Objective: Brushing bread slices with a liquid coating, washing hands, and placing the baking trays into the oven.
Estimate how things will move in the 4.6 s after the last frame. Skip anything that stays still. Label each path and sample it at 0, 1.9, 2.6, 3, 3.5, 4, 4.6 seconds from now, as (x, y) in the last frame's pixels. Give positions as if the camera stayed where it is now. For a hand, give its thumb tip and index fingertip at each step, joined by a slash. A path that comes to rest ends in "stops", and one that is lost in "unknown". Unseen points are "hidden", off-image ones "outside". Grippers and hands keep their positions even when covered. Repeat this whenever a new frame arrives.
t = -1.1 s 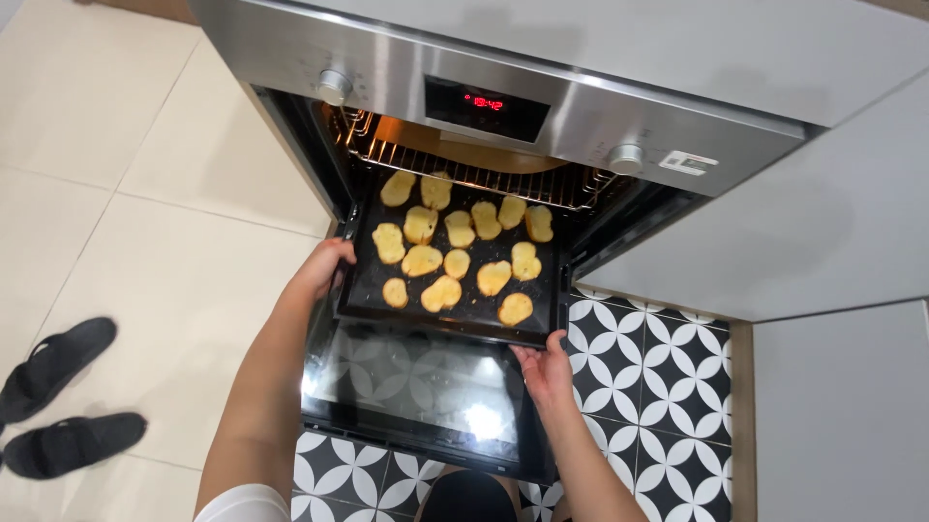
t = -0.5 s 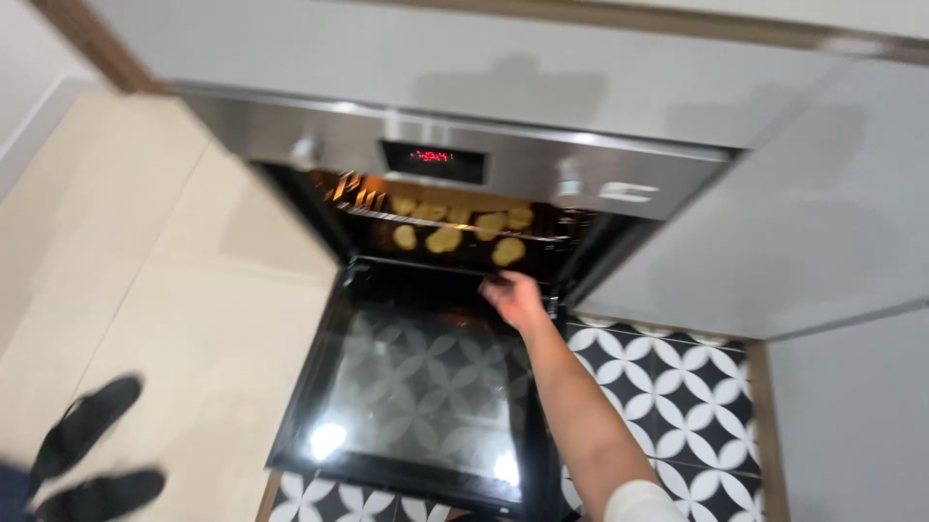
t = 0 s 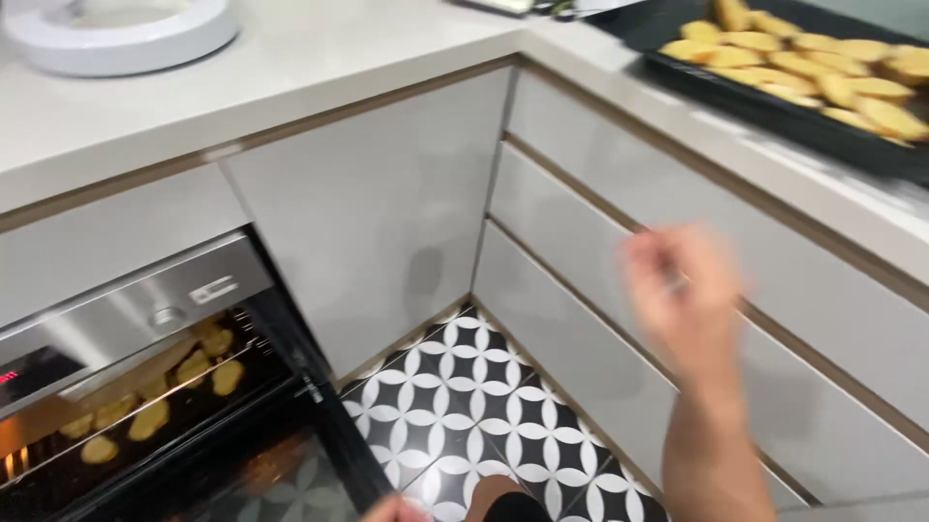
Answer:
black baking tray full of larger bread slices: (798, 70) outside outside outside outside outside outside
left hand: (431, 489)/(438, 489) outside outside outside outside outside outside

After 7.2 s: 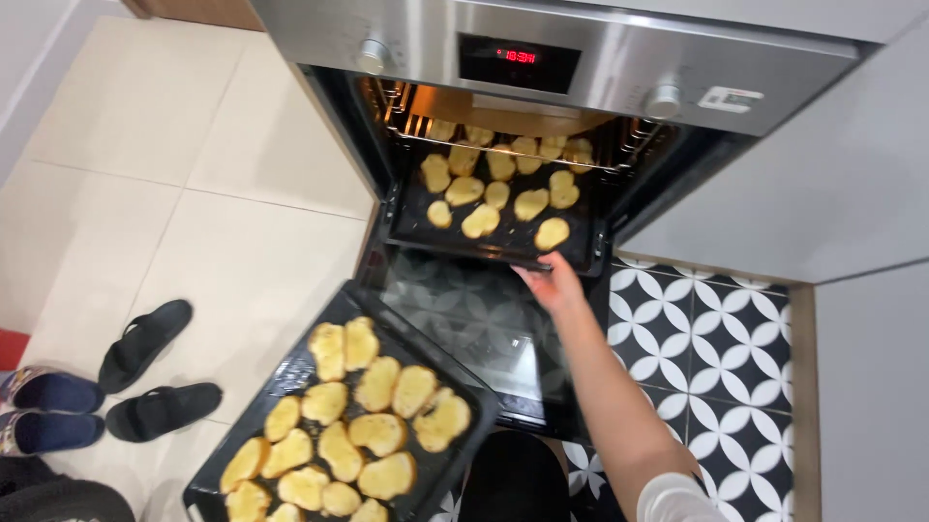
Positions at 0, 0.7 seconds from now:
black baking tray with fewer, smaller bread slices: (501, 196) (505, 254)
right hand: (542, 258)/(532, 252) (553, 329)/(543, 324)

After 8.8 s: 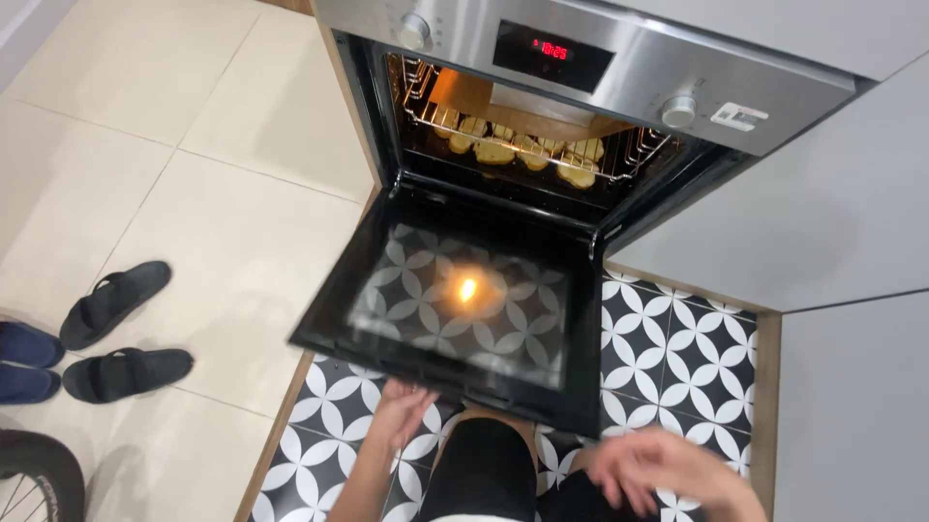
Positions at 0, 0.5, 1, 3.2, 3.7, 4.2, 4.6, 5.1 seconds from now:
glass oven door with steel handle: (462, 302) (532, 243) (543, 230) (770, 344) (770, 344) hidden hidden hidden
left hand: (426, 389)/(419, 363) (489, 190)/(484, 187) (500, 152)/(491, 149) outside unknown
right hand: (619, 458)/(600, 471) (606, 504)/(601, 521) (607, 507)/outside unknown

